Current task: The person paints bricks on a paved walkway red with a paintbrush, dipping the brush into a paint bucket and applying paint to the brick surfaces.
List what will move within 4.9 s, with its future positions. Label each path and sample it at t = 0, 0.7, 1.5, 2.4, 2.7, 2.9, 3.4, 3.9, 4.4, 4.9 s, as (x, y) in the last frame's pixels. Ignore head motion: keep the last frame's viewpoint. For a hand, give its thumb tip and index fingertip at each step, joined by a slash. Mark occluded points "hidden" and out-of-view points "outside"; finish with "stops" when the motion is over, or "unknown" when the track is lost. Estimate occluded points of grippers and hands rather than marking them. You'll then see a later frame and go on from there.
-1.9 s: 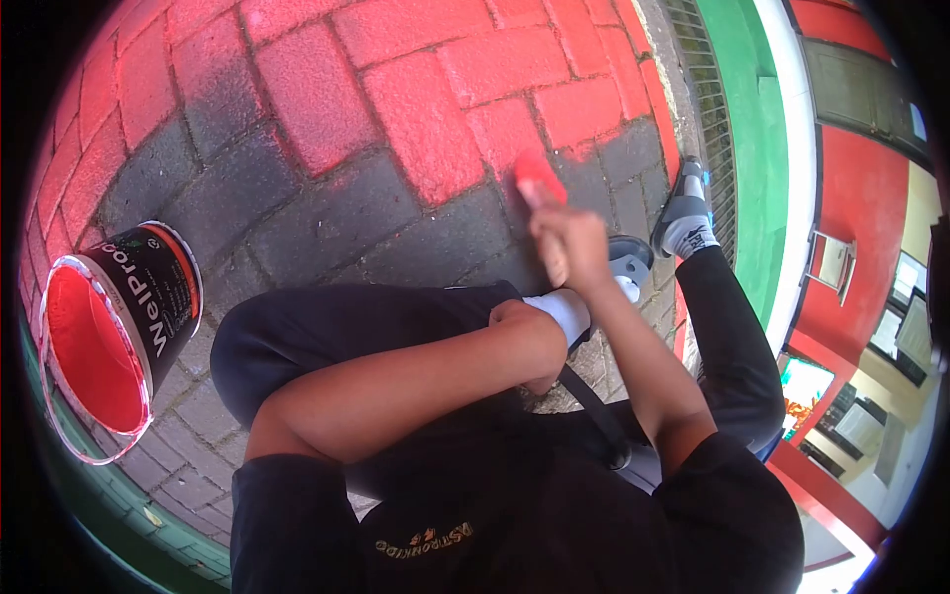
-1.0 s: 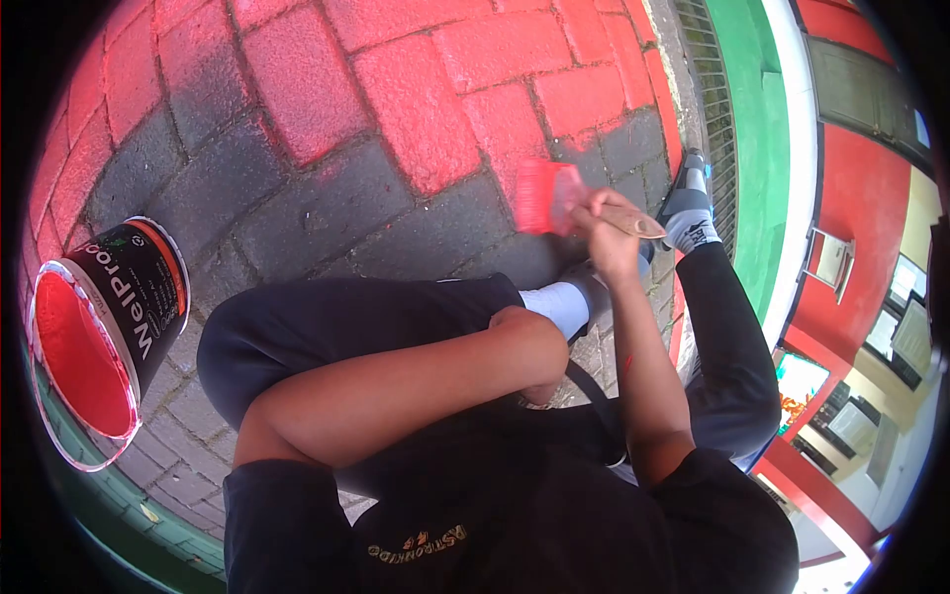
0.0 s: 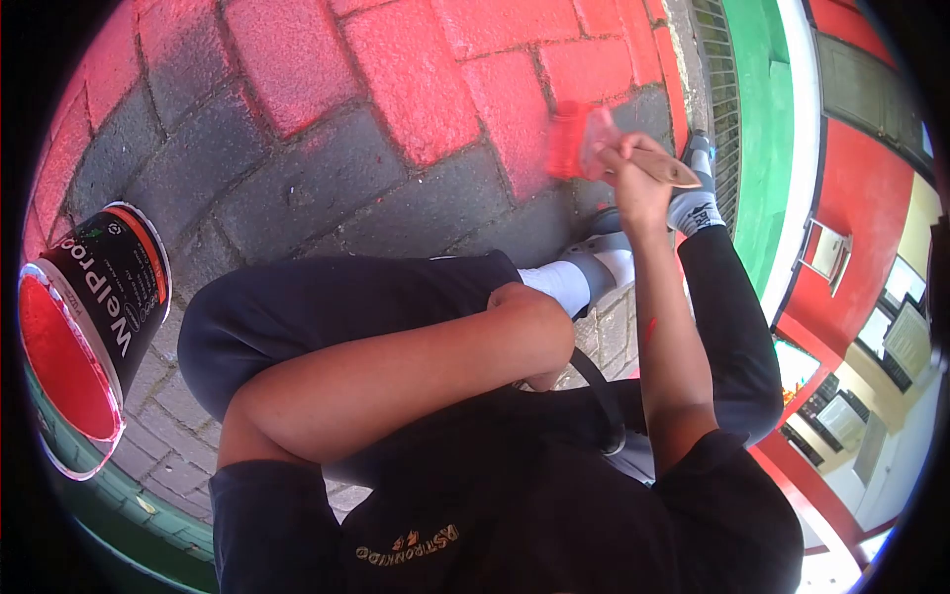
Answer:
wooden-handled paintbrush with red bristles: (610, 150) (557, 106) (552, 65) (542, 163) (543, 193) (571, 173) (536, 139) (561, 115) (589, 193) (594, 134)
left hand: (515, 370)/(513, 361) (528, 361)/(533, 347) (522, 360)/(527, 347) (504, 385)/(492, 366) (503, 386)/(490, 367) (504, 386)/(492, 367) (502, 382)/(497, 368) (504, 376)/(505, 363) (502, 375)/(498, 361) (540, 399)/(520, 387)
right hand: (592, 144)/(615, 164) (535, 113)/(563, 128) (525, 86)/(554, 100) (541, 186)/(537, 176) (530, 218)/(549, 219) (575, 163)/(593, 173) (551, 166)/(548, 158) (578, 125)/(598, 132) (592, 202)/(614, 212) (613, 138)/(618, 114)

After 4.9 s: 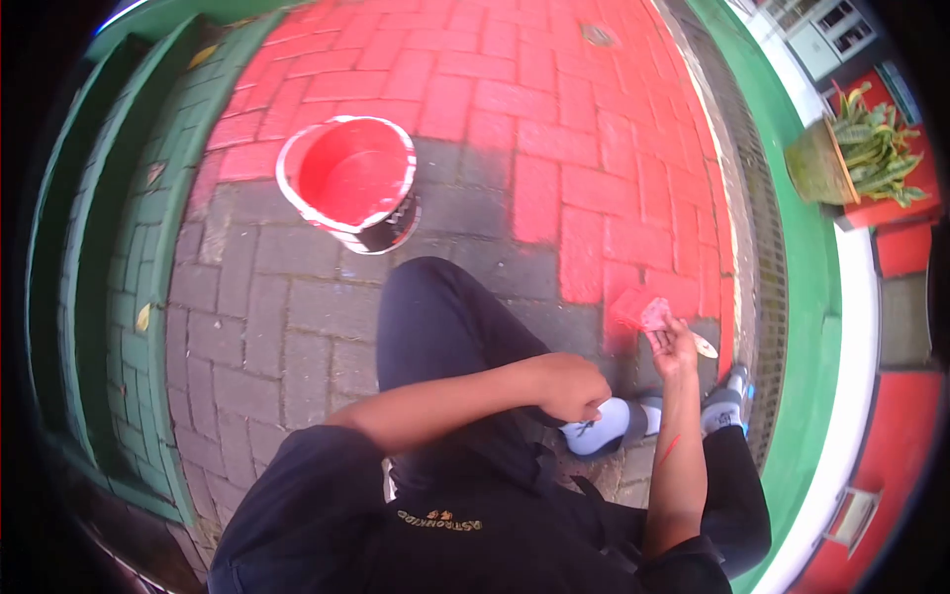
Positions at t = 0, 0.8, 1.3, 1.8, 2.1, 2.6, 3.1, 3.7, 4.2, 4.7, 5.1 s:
wooden-handled paintbrush with red bristles: (659, 318) (349, 147) (376, 133) (425, 141) (559, 182) (728, 355) (717, 349) (724, 389) (721, 398) (718, 371) (713, 345)
left hand: (588, 412)/(577, 405) (316, 271)/(305, 258) (316, 271)/(306, 255) unknown
right hand: (667, 314)/(676, 313) (345, 153)/(351, 147) (366, 144)/(373, 132) (440, 132)/(447, 131) (576, 181)/(568, 173) (735, 359)/(733, 357) (722, 348)/(728, 350) (731, 394)/(733, 388) (728, 406)/(729, 391) unknown

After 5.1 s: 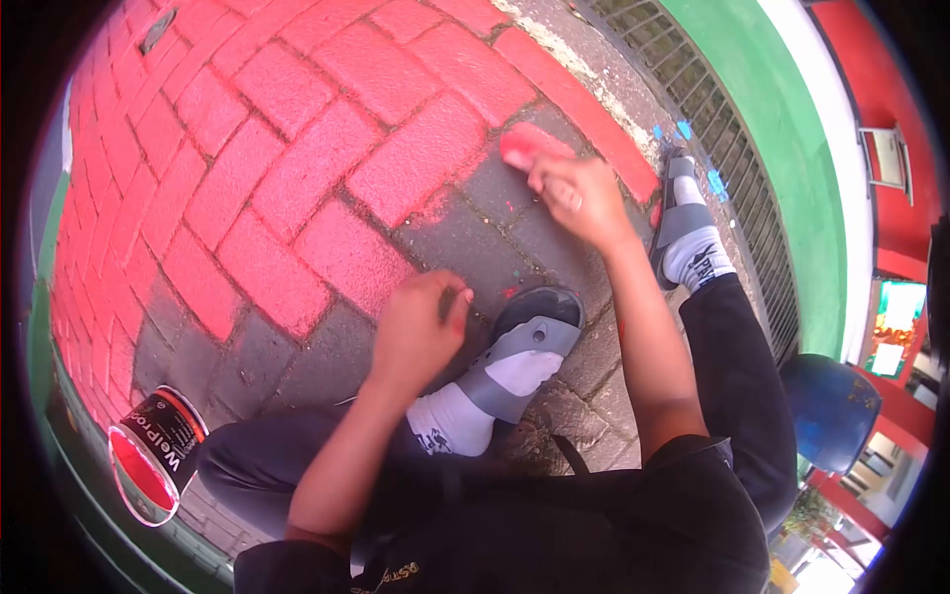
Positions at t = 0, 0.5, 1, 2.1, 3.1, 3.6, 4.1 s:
wooden-handled paintbrush with red bristles: (540, 168) (567, 131) (525, 194) (537, 144) (550, 160) (551, 153) (543, 146)
left hand: (465, 287)/(456, 288) (489, 294)/(488, 272) (489, 294)/(485, 276) (490, 299)/(487, 283) stops
right hand: (543, 184)/(554, 184) (559, 144)/(573, 150) (536, 195)/(541, 198) (531, 155)/(543, 167) (554, 159)/(578, 148) (541, 158)/(573, 152) (535, 158)/(558, 151)

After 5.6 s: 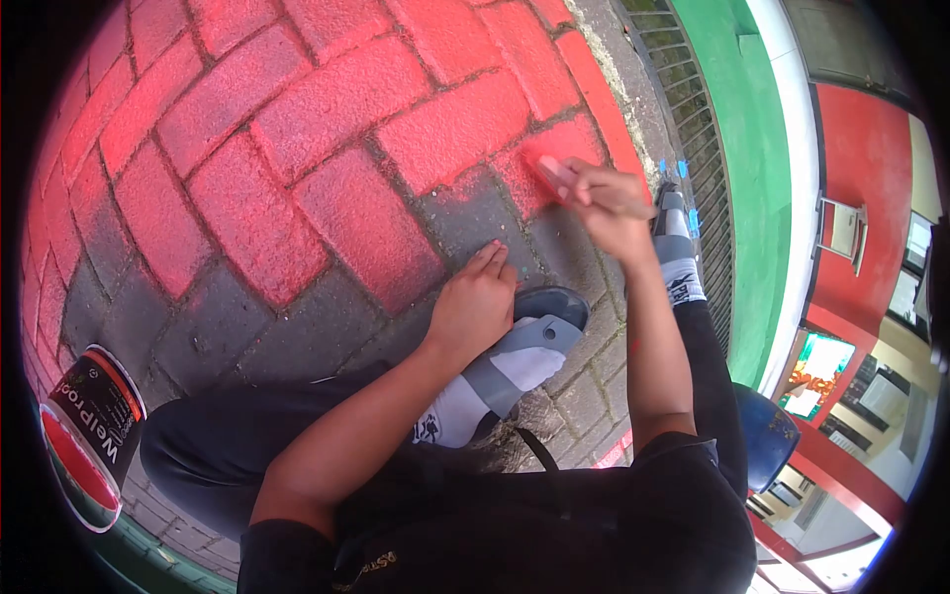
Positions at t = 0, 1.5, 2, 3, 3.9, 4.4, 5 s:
wooden-handled paintbrush with red bristles: (576, 181) (646, 140) (630, 166) (568, 183) (629, 151) (612, 158) (623, 180)
right hand: (572, 187)/(591, 196) (625, 143)/(640, 154) (605, 164)/(631, 177) (563, 190)/(571, 203) (625, 148)/(645, 156) (610, 151)/(634, 159) (620, 160)/(638, 169)

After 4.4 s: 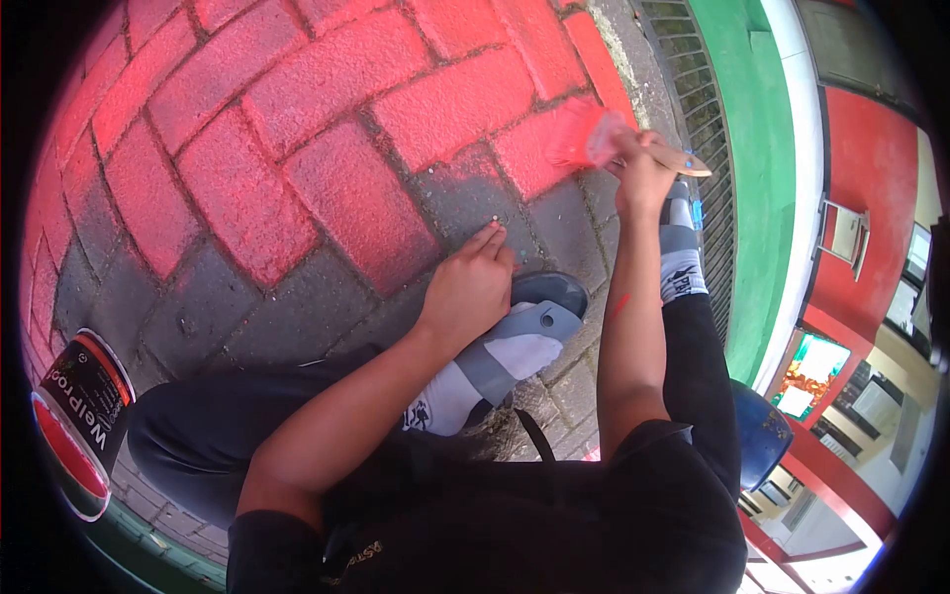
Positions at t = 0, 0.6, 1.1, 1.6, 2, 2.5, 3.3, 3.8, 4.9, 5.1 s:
wooden-handled paintbrush with red bristles: (619, 141) (629, 165) (631, 151) (610, 168) (578, 109) (572, 110) (612, 188) (640, 161) (632, 131) (634, 173)
right hand: (617, 134)/(642, 143) (627, 144)/(645, 155) (646, 136)/(656, 142) (633, 131)/(621, 136) (586, 108)/(590, 112) (580, 107)/(578, 116) (616, 158)/(620, 169) (647, 141)/(657, 151) (652, 127)/(623, 118) (653, 156)/(628, 148)

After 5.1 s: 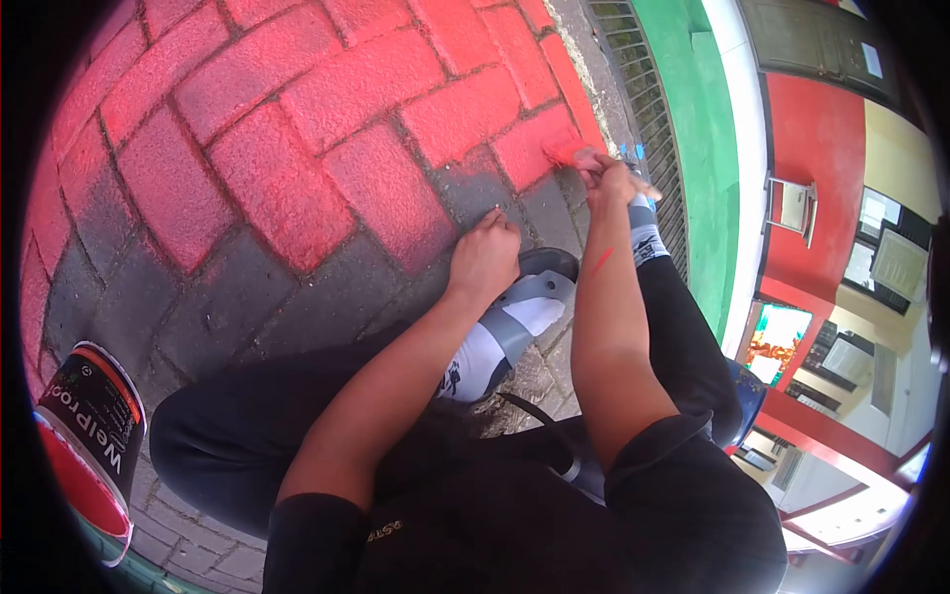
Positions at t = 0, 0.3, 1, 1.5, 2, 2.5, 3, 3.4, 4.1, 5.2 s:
wooden-handled paintbrush with red bristles: (600, 165) (612, 161) (611, 113) (557, 113) (595, 80) (556, 73) (533, 162) (599, 136) (561, 152) (484, 191)
left hand: (509, 245)/(503, 235) (505, 246)/(503, 236) (505, 248)/(506, 237) (506, 246)/(505, 235) (507, 247)/(506, 236) (506, 246)/(506, 235) (506, 245)/(505, 235) (507, 248)/(506, 237) (511, 241)/(508, 209) (525, 386)/(530, 380)
right hand: (615, 150)/(594, 145) (616, 139)/(635, 149) (598, 115)/(601, 123) (568, 111)/(574, 117) (568, 76)/(576, 84) (561, 75)/(571, 81) (541, 166)/(557, 179) (582, 140)/(595, 151) (559, 153)/(572, 163) (484, 197)/(488, 199)

